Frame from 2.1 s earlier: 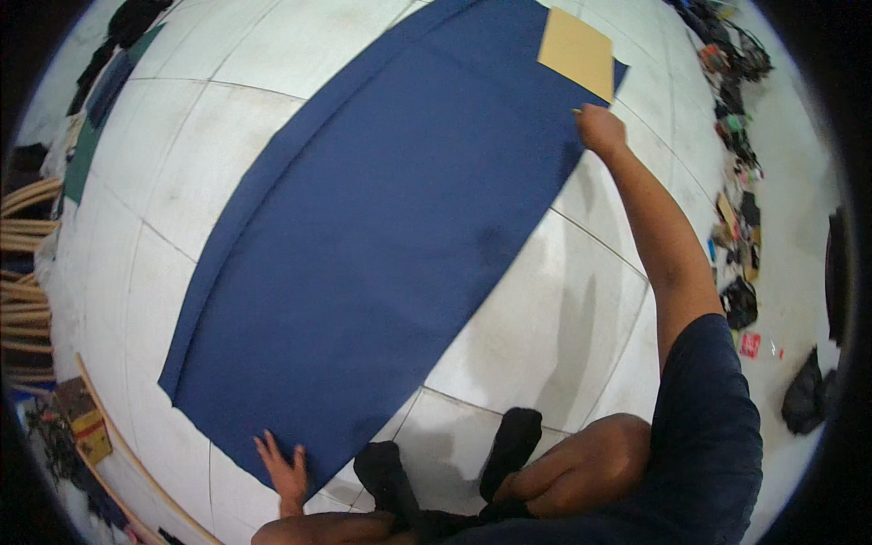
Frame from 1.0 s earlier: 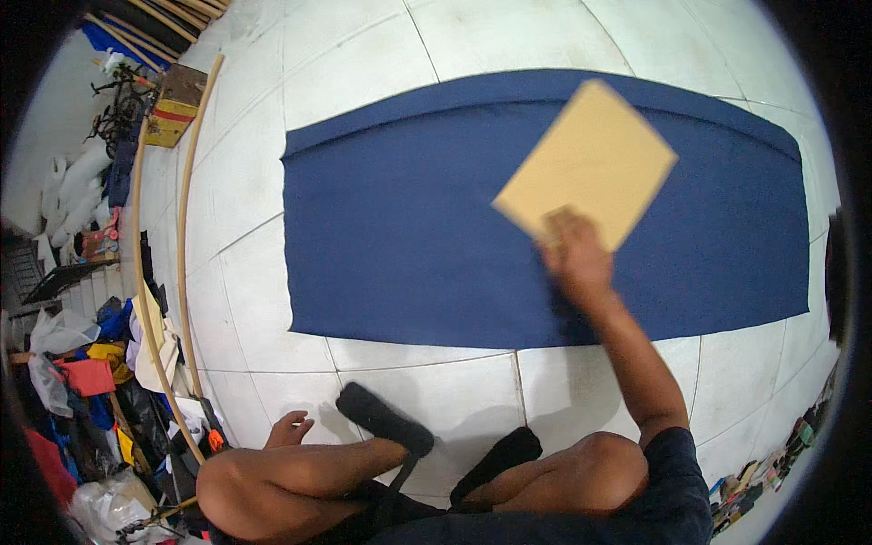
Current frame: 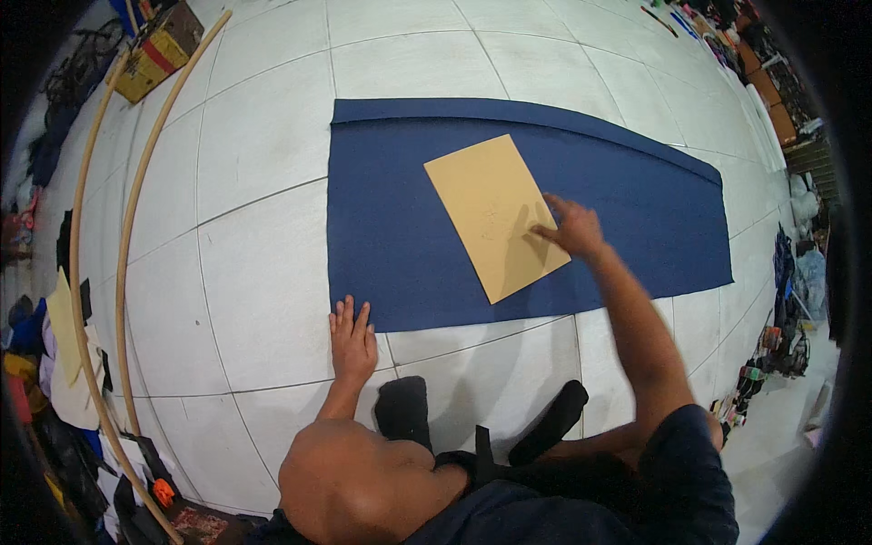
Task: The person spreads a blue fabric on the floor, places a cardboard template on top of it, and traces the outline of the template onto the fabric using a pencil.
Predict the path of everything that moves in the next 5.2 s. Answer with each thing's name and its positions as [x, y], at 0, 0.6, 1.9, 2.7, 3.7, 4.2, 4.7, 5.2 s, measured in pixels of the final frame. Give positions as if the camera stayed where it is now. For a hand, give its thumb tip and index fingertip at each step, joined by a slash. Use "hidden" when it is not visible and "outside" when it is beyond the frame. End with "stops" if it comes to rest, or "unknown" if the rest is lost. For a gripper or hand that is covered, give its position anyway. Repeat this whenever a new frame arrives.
tan cardboard template: [497, 215] [391, 246] [395, 250] [411, 259] [385, 259] stops
yellow pencil: [518, 268] [416, 291] hidden hidden hidden hidden [447, 290] hidden
left hand: [372, 331]/[363, 307] [351, 336]/[341, 319] [344, 324]/[327, 307] [344, 356]/[345, 350] [337, 282]/[330, 252] [337, 281]/[331, 251] [339, 304]/[331, 253] [339, 330]/[332, 258]
right hand: [538, 232]/[551, 201] [412, 290]/[432, 257] [447, 294]/[456, 265] [473, 287]/[478, 264] [429, 310]/[449, 270] [427, 311]/[448, 269] [435, 319]/[448, 269] [435, 324]/[448, 276]

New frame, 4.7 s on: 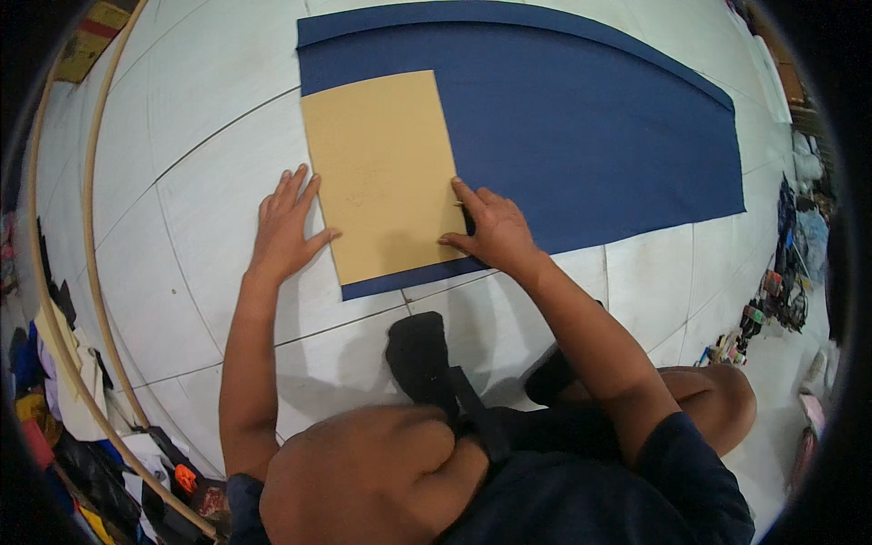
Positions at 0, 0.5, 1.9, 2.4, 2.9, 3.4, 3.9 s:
yellow pencil: [459, 206] hidden hidden hidden [477, 123] [357, 90] [317, 98]
left hand: [330, 235]/[313, 176] [333, 267]/[314, 181] [331, 263]/[317, 179] [363, 227]/[348, 149] [370, 224]/[358, 144] [375, 226]/[382, 147] [376, 225]/[383, 152]
right hand: [447, 241]/[458, 180] [447, 247]/[458, 189] [452, 245]/[462, 186] [445, 247]/[458, 187] [471, 122]/[471, 135] [349, 89]/[350, 91] [312, 97]/[312, 96]

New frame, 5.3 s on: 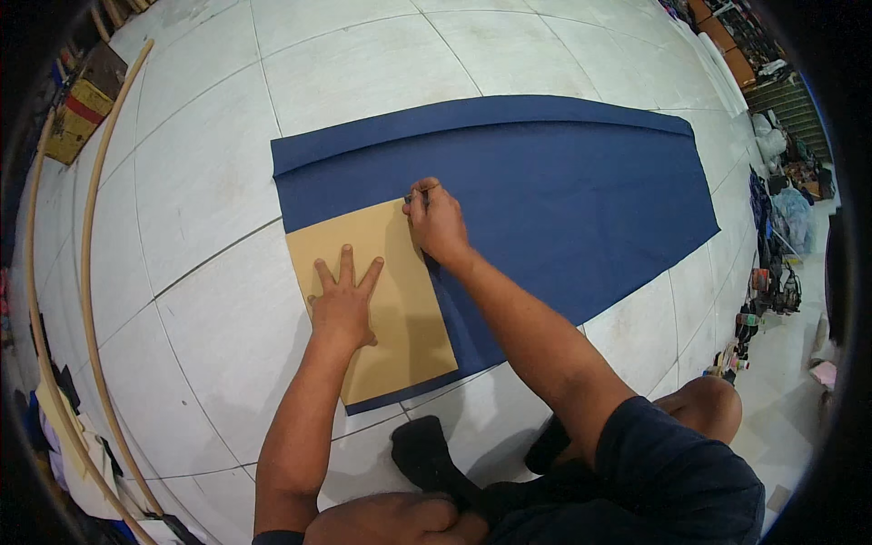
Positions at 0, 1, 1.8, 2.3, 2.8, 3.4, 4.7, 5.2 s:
tan cardboard template: [369, 298] [369, 298] [369, 298] [369, 298] [369, 298] [445, 266] [474, 265] [477, 264]
yellow pencil: [413, 199] [468, 376] [364, 406] [424, 387] [478, 356] [512, 293] [539, 294] [559, 316]
left hand: [369, 346]/[379, 261] [363, 340]/[376, 255] [364, 338]/[379, 254] [362, 338]/[378, 253] [356, 338]/[370, 253] [450, 303]/[445, 245] [423, 266]/[407, 211] [420, 265]/[406, 210]
right hand: [415, 193]/[416, 190] [474, 390]/[463, 375] [365, 414]/[355, 404] [423, 395]/[415, 383] [480, 357]/[474, 350] [487, 324]/[501, 312] [513, 319]/[526, 311] [531, 328]/[542, 305]

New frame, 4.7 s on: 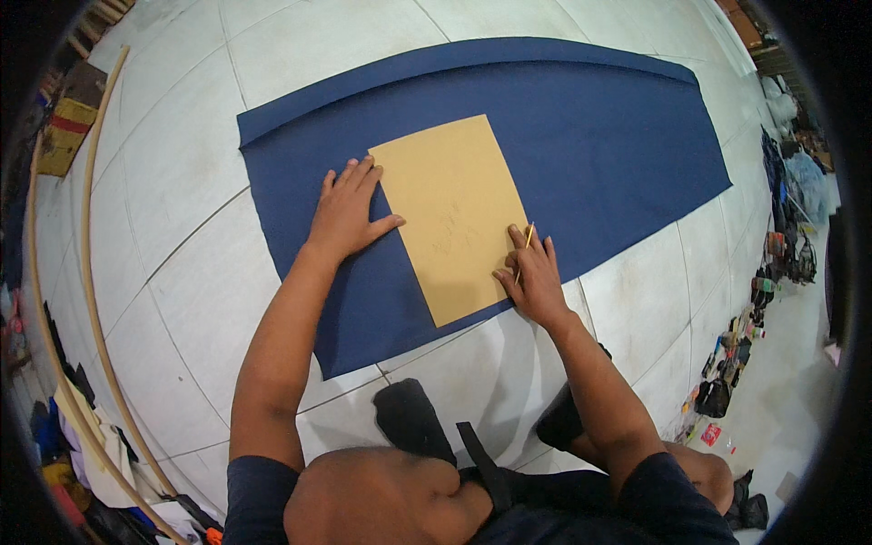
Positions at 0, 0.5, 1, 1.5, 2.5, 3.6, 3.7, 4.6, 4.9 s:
yellow pencil: [526, 245] [550, 269] [551, 271] [550, 268] hidden [608, 192] [643, 165] [384, 144] [384, 143]
right hand: [499, 273]/[512, 263] [520, 282]/[531, 257] stops

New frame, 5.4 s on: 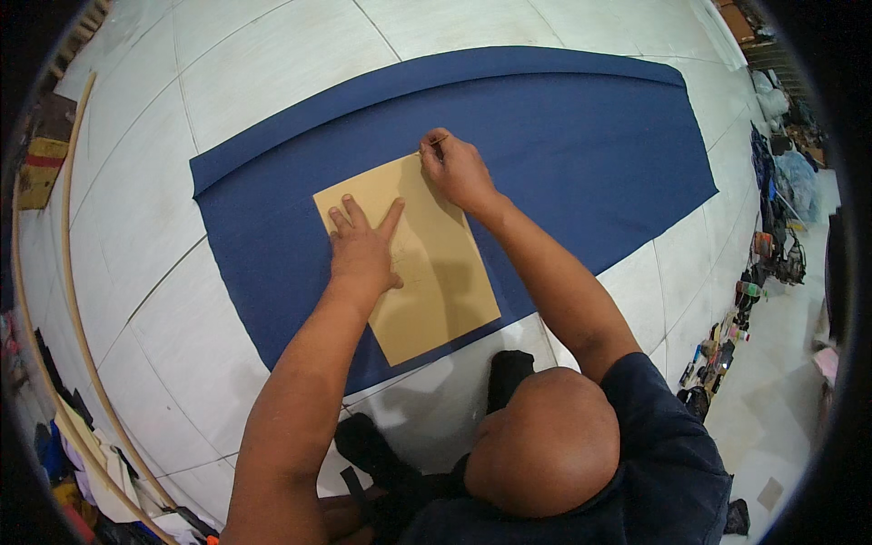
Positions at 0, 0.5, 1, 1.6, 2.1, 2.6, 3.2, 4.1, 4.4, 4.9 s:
tan cardboard template: [407, 255] [407, 255] [407, 255] [407, 255] [407, 255] [407, 255] [407, 255] [407, 255] [407, 255] [376, 231]
yellow pencil: [428, 149] [443, 148] [475, 233] [506, 334] [507, 333] [408, 364] [408, 368] [510, 311] [509, 311] [523, 280]
left hand: [394, 284]/[393, 201] [391, 287]/[394, 201] [388, 284]/[392, 199] [381, 284]/[390, 196] [381, 284]/[391, 197] [386, 284]/[395, 195] [387, 281]/[393, 196] [376, 281]/[389, 196] [372, 281]/[385, 194] [360, 256]/[308, 216]
right hand: [423, 147]/[426, 144] [444, 141]/[444, 141] [452, 202]/[454, 194] [503, 335]/[501, 322] [507, 335]/[505, 323] [409, 371]/[405, 363] [406, 371]/[404, 364] [503, 318]/[504, 309] [502, 317]/[503, 308] [561, 284]/[547, 278]

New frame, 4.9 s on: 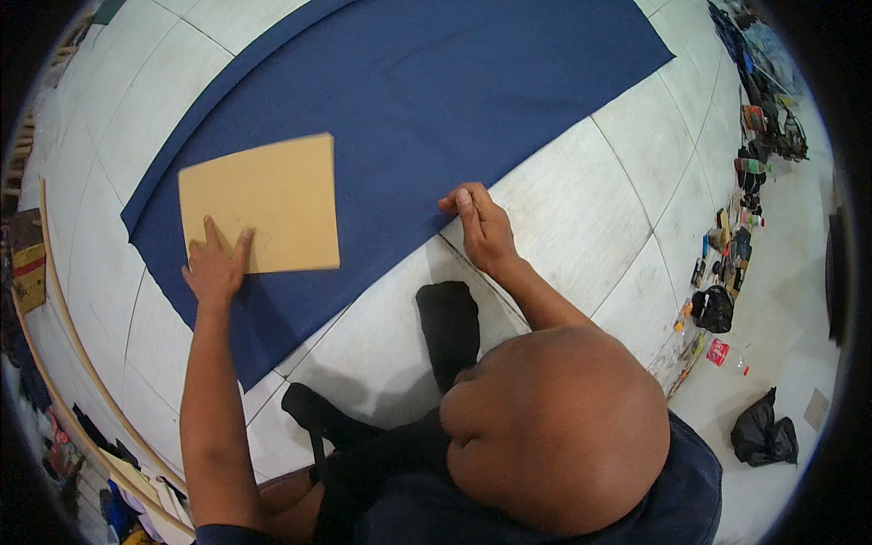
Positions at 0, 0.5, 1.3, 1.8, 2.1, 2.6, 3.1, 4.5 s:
tan cardboard template: [260, 207] [393, 133] [382, 142] [383, 142] stops
yellow pencil: [424, 204] [432, 168] [475, 173] [480, 177] [481, 176] [428, 240] stops
left hand: [258, 234]/[212, 215] [406, 213]/[395, 200] [332, 178]/[298, 128] stops
right hand: [455, 195]/[446, 195] [416, 192]/[414, 168] [456, 192]/[455, 163] [460, 191]/[462, 163] [460, 189]/[462, 161] [426, 258]/[410, 244] stops

